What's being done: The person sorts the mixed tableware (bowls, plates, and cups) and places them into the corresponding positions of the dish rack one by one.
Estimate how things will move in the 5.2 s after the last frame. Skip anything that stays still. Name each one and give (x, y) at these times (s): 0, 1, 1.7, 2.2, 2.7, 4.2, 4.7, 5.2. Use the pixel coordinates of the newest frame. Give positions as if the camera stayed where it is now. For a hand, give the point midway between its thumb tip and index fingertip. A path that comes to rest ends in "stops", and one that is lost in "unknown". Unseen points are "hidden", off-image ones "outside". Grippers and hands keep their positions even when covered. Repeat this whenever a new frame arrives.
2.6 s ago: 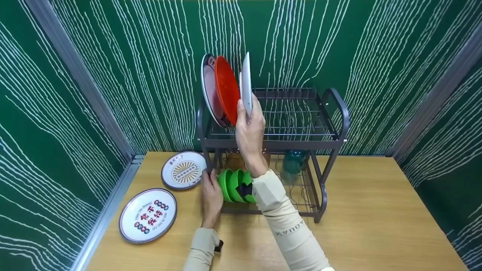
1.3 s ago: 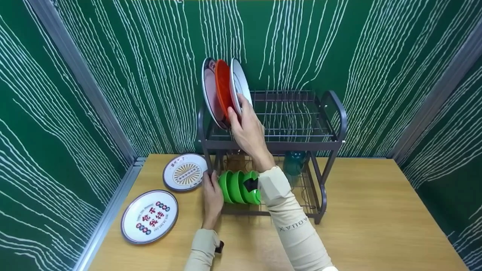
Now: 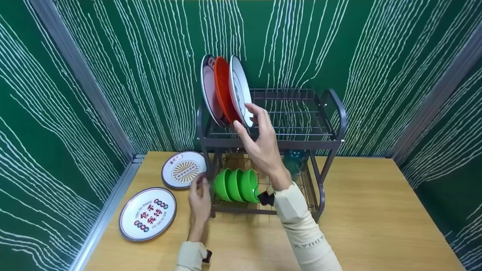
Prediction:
white plate with large red Chinese characters: (148, 214) (148, 214) (149, 212) (149, 213) (148, 212) (166, 229) (182, 233) (199, 234)
left hand: (214, 176) (164, 207) (144, 224) (139, 229) (137, 233) (140, 240) (156, 235) (171, 231)
right hand: (250, 113) (259, 158) (261, 184) (267, 198) (268, 208) (259, 232) (254, 229) (253, 224)

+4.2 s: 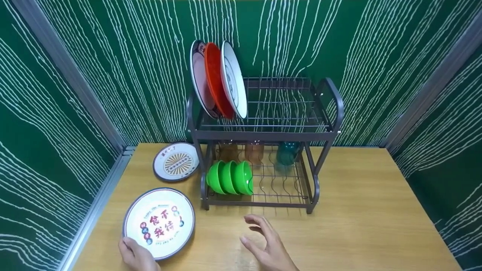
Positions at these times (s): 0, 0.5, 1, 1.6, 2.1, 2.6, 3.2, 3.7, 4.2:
white plate with large red Chinese characters: (159, 224) (175, 227) (192, 228) (207, 229) (210, 225) (217, 223) (224, 225) (231, 222) (242, 220)
left hand: (131, 235) (148, 230) (163, 226) (178, 223) (181, 218) (192, 214) (207, 212) (218, 207) (228, 199)
right hand: (254, 225) (248, 223) (247, 217) (240, 222) (231, 241) (233, 243) (241, 242) (247, 241) (259, 237)

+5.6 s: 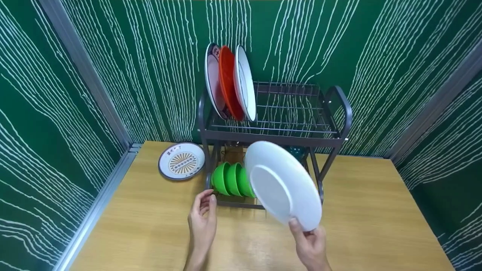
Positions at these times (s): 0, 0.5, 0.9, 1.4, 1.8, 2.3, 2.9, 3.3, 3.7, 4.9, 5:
white plate with large red Chinese characters: (282, 186) (297, 158) (303, 147) (306, 128) (303, 114) (300, 106) (299, 99) (295, 93) (288, 86) (272, 85) (271, 86)
left hand: (223, 193) (208, 188) (199, 185) (194, 179) (204, 173) (222, 168) stops
right hand: (301, 212) (313, 185) (318, 172) (320, 151) (318, 135) (315, 126) (314, 119) (309, 112) (299, 103) (279, 92) (279, 92)

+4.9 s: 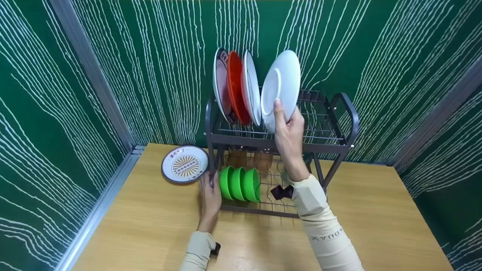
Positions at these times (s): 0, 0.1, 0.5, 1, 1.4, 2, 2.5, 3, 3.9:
white plate with large red Chinese characters: (280, 91) (279, 92) (277, 88) (273, 85) (264, 86) stops
left hand: (226, 172) (226, 172) (226, 173) (226, 173) (226, 172) (226, 173) (225, 173) (225, 173) (204, 173)
right hand: (287, 98) (286, 98) (281, 97) (277, 93) (269, 95) (269, 100) (270, 100) (274, 109) (275, 158)

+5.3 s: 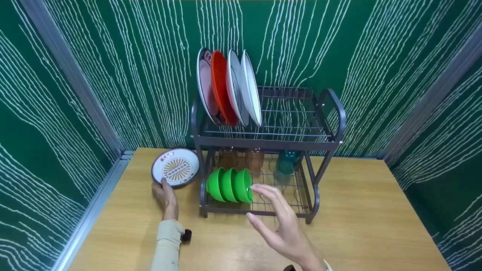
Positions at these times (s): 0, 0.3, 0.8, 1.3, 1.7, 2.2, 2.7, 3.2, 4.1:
white plate with orange sunburst pattern: (175, 168) (176, 167) (175, 168) (174, 172) (170, 177) (163, 185) (158, 194) (164, 197) (179, 201)
left hand: (169, 178) (168, 176) (170, 180) (162, 178) (156, 185) (147, 198) (141, 208) (145, 209) (158, 206)
right hand: (260, 200) (258, 210) (252, 226) (245, 236) (243, 240) (240, 239) (239, 235) (237, 228) (237, 218)

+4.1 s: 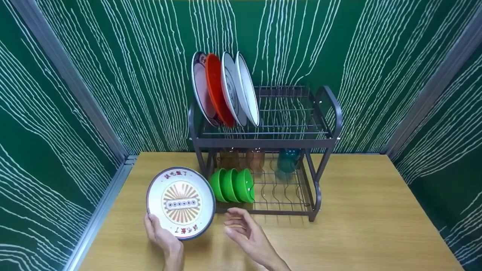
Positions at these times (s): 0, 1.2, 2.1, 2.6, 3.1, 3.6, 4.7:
white plate with orange sunburst pattern: (181, 203) (216, 205) (237, 207) (241, 209) (243, 209) (254, 212) hidden
left hand: (160, 209) (189, 206) (215, 205) (216, 203) (221, 199) (244, 200) (251, 193)
right hand: (238, 218) (254, 204) (275, 203) (278, 204) (255, 233) (268, 231) unknown

